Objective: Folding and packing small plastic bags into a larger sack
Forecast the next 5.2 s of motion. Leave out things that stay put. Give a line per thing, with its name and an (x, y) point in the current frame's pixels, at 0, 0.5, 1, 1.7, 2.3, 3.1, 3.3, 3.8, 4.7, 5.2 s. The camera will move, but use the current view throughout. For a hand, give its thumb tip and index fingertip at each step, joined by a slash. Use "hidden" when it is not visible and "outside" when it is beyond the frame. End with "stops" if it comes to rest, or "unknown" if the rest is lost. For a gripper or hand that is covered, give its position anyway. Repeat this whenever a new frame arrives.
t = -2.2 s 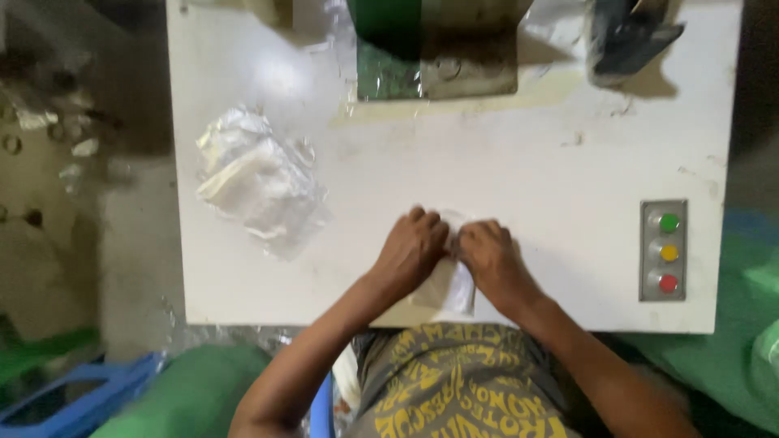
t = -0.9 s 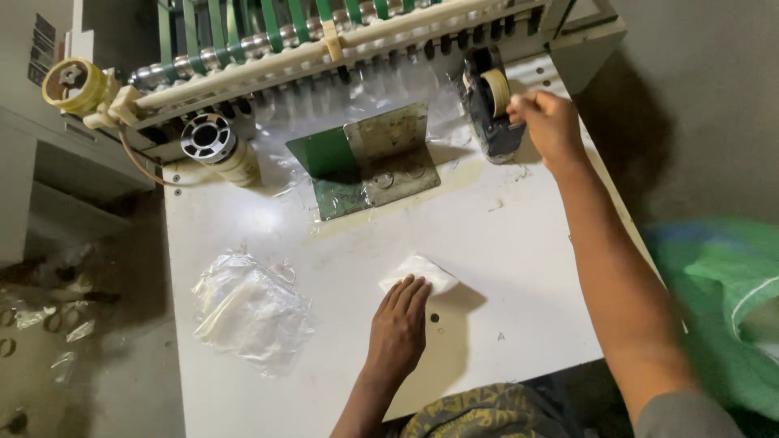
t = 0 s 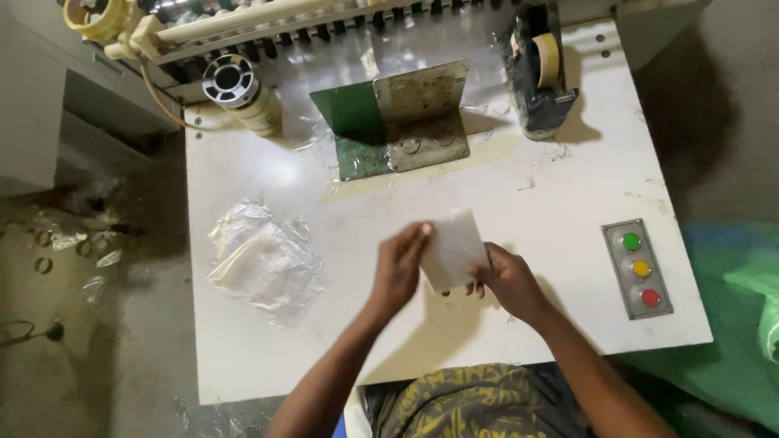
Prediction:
folded packet of clear plastic bags: (453, 251) (401, 174) stops
bundle of clear plastic bags: hidden hidden (310, 75) (308, 90) (320, 70) (353, 211) (423, 257) (442, 261) (426, 349) (432, 274)
bundle of clear plastic bags: hidden hidden (459, 52) (444, 57) (451, 51) (517, 195) stops
left hand: (431, 234)/(440, 228) (285, 154)/(280, 160) (297, 100)/(302, 114) (264, 115)/(285, 107) (318, 61)/(314, 90) (366, 227)/(355, 215) (420, 269)/(414, 237) (422, 295)/(410, 290) (416, 378)/(404, 332) (399, 291)/(383, 264)
right hand: (471, 261)/(472, 249) (525, 120)/(593, 87) (489, 104)/(495, 98) (490, 41)/(471, 71) (443, 49)/(453, 57) (526, 258)/(512, 208) (444, 280)/(447, 228) (445, 284)/(448, 267) (456, 342)/(441, 355) (452, 281)/(457, 271)

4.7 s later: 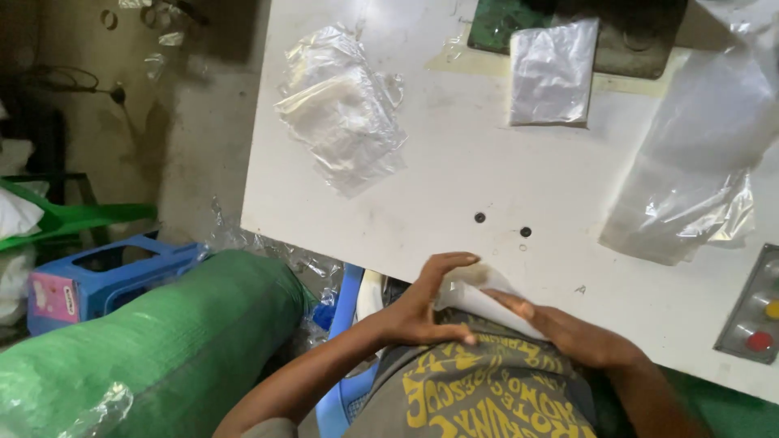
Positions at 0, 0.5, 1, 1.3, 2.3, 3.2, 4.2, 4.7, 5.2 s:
bundle of clear plastic bags: (487, 298) (534, 220) (542, 235) (559, 225) (507, 192) (527, 221) (506, 252) (517, 270) (531, 186)
left hand: (470, 327)/(474, 273) (495, 231)/(479, 185) (373, 167)/(364, 134) (345, 158)/(345, 160) (525, 229)/(537, 219) (519, 233)/(518, 180) (513, 231)/(511, 214) (530, 244)/(547, 222) (523, 222)/(561, 218)
right hand: (523, 305)/(491, 302) (551, 240)/(561, 229) (542, 260)/(552, 226) (560, 233)/(573, 214) (519, 225)/(537, 208) (574, 211)/(582, 181) (523, 237)/(525, 222) (540, 247)/(540, 246) outside

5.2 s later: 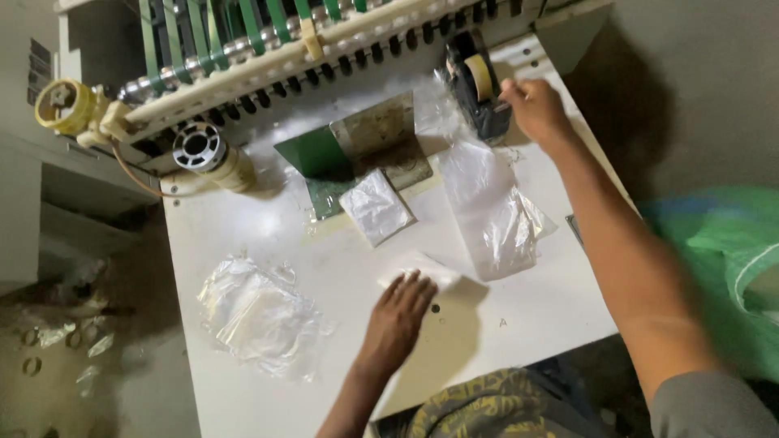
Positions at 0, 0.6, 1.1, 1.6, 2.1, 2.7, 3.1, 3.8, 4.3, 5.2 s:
bundle of clear plastic bags: (419, 273) (441, 265) (496, 297) (458, 286) stops
bundle of clear plastic bags: (489, 207) (489, 207) (489, 207) (485, 203) (459, 181) (446, 348) (453, 371) (413, 304) (457, 263) (402, 311)
left hand: (414, 299)/(432, 282) (435, 299)/(453, 284) (476, 302)/(479, 298) (446, 213)/(439, 211) (460, 250)/(439, 234) (423, 374)/(444, 383) (431, 382)/(427, 356) (386, 307)/(365, 286) (301, 345)/(294, 347) (365, 314)/(352, 291)
right hand: (506, 80)/(519, 100) (503, 146)/(503, 150) (486, 299)/(503, 284) (481, 199)/(500, 185) (467, 237)/(467, 213) (477, 337)/(459, 303) (457, 342)/(443, 368) (413, 330)/(412, 280) (454, 279)/(454, 261) (423, 318)/(399, 304)

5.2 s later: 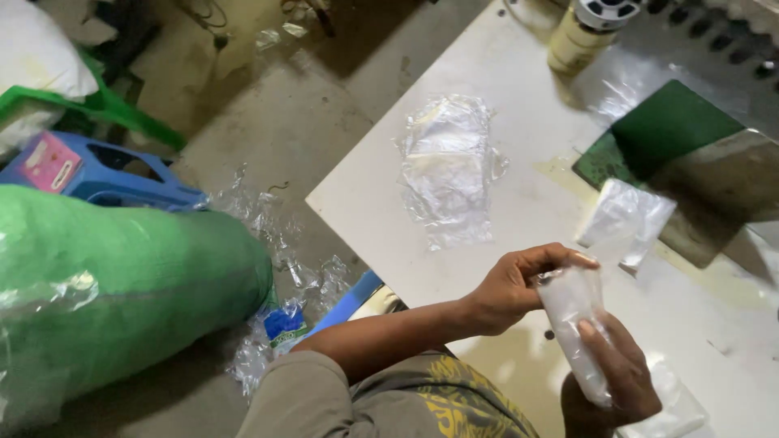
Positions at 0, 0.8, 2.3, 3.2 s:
bundle of clear plastic bags: (578, 326) (571, 316) (554, 357) (684, 311)
left hand: (572, 297)/(587, 270) (602, 397)/(640, 384) (552, 343)/(559, 325) (638, 306)/(668, 306)
right hand: (602, 361)/(598, 326) (595, 353)/(602, 325) (564, 347)/(576, 339) outside

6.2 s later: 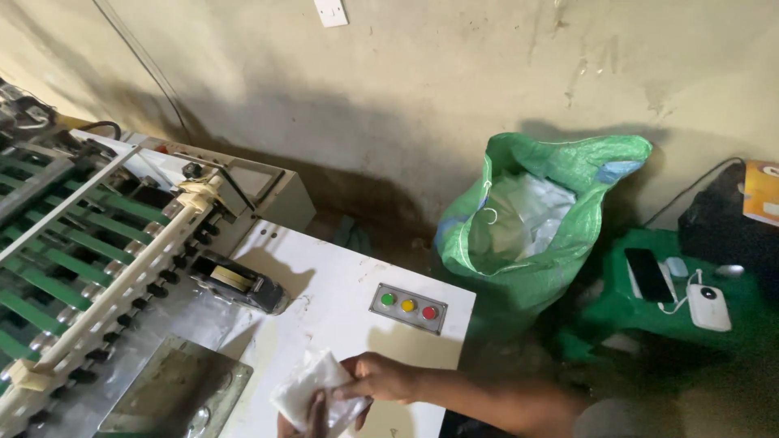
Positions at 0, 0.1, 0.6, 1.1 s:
folded packet of clear plastic bags: (316, 392) (333, 365) hidden hidden
bundle of clear plastic bags: (320, 395) (336, 369) hidden hidden
bundle of clear plastic bags: (319, 393) (335, 365) hidden hidden
left hand: (322, 394)/(308, 390) (337, 384)/(315, 364) (315, 396)/(317, 379) (358, 373)/(353, 364)
right hand: (335, 397)/(325, 395) (355, 370)/(348, 365) (532, 246)/(517, 245) (481, 222)/(501, 185)

